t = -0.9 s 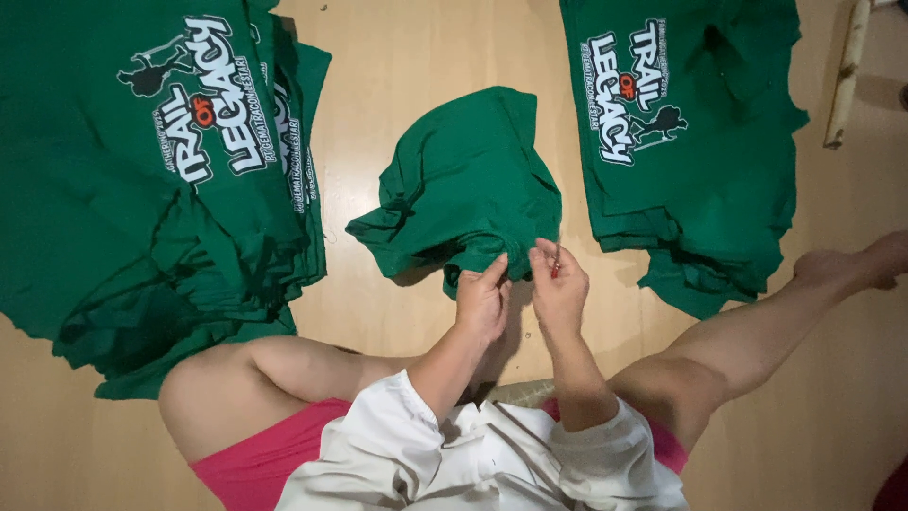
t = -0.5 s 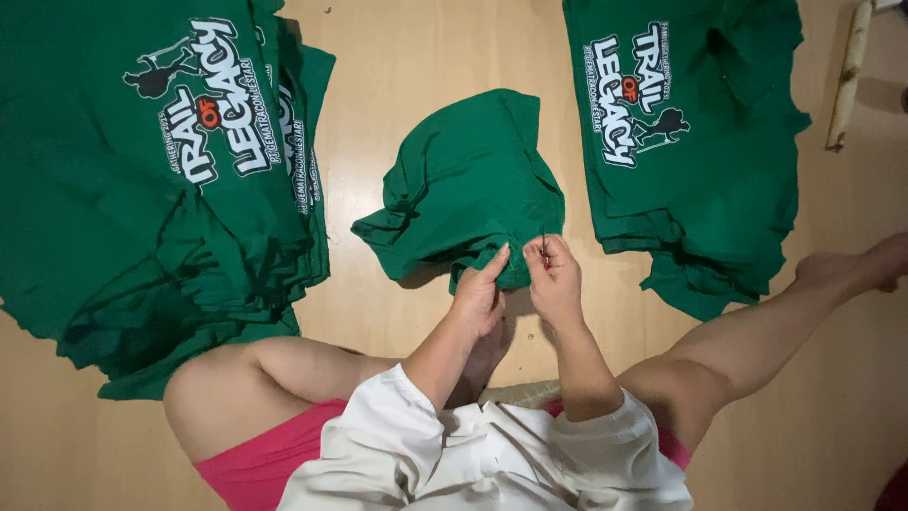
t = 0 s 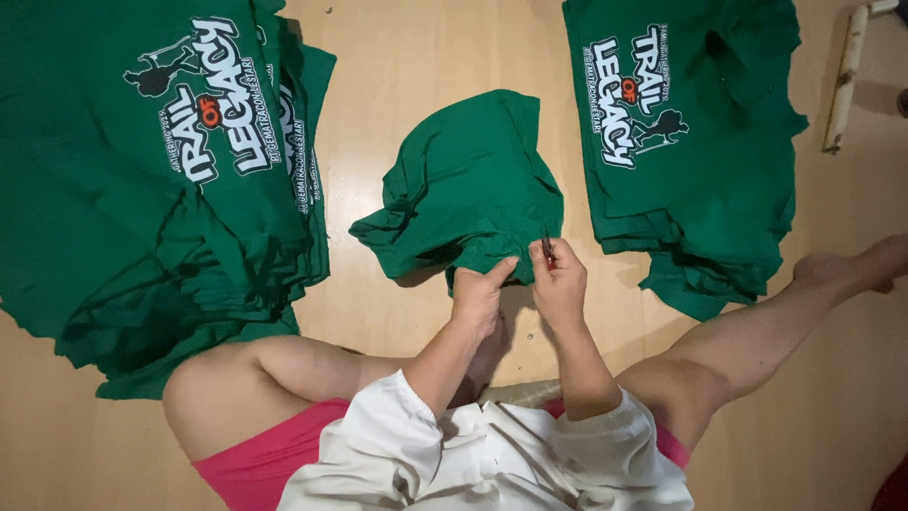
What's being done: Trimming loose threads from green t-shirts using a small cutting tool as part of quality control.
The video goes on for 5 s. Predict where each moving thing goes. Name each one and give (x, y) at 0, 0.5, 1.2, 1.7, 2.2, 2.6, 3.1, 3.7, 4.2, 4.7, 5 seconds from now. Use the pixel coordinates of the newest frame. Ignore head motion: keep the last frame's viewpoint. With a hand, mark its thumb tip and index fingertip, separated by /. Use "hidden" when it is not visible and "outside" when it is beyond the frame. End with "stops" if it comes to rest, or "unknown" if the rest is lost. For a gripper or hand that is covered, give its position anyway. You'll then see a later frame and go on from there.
small red thread snips: (548, 251) (534, 266) (569, 248) (544, 264) (578, 249) (549, 288) (553, 266) (585, 252) (576, 252) (544, 268) (569, 257)
left hand: (522, 255)/(511, 246) (517, 279)/(513, 271) (520, 271)/(512, 264) (524, 274)/(519, 264) (520, 270)/(516, 262) (519, 268)/(512, 257) (519, 263)/(511, 254) (494, 249)/(501, 271) (493, 253)/(496, 271) (498, 253)/(499, 278) (495, 255)/(494, 272)
right hand: (536, 245)/(532, 253) (538, 260)/(536, 258) (542, 249)/(539, 253) (541, 262)/(540, 257) (554, 253)/(549, 254) (541, 279)/(543, 264) (557, 271)/(549, 263) (565, 245)/(561, 241) (556, 245)/(548, 249) (521, 255)/(519, 258) (549, 246)/(550, 239)

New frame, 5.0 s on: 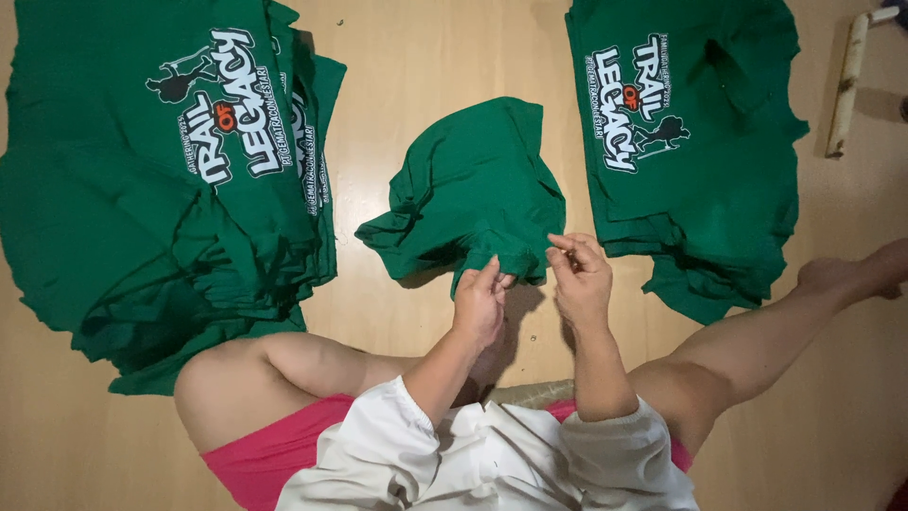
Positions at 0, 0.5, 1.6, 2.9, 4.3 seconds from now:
small red thread snips: (572, 258) (560, 261) (557, 264) (523, 273) (556, 263)
right hand: (552, 248)/(553, 240) (543, 247)/(538, 249) (549, 254)/(541, 256) (521, 261)/(518, 260) (535, 251)/(532, 260)

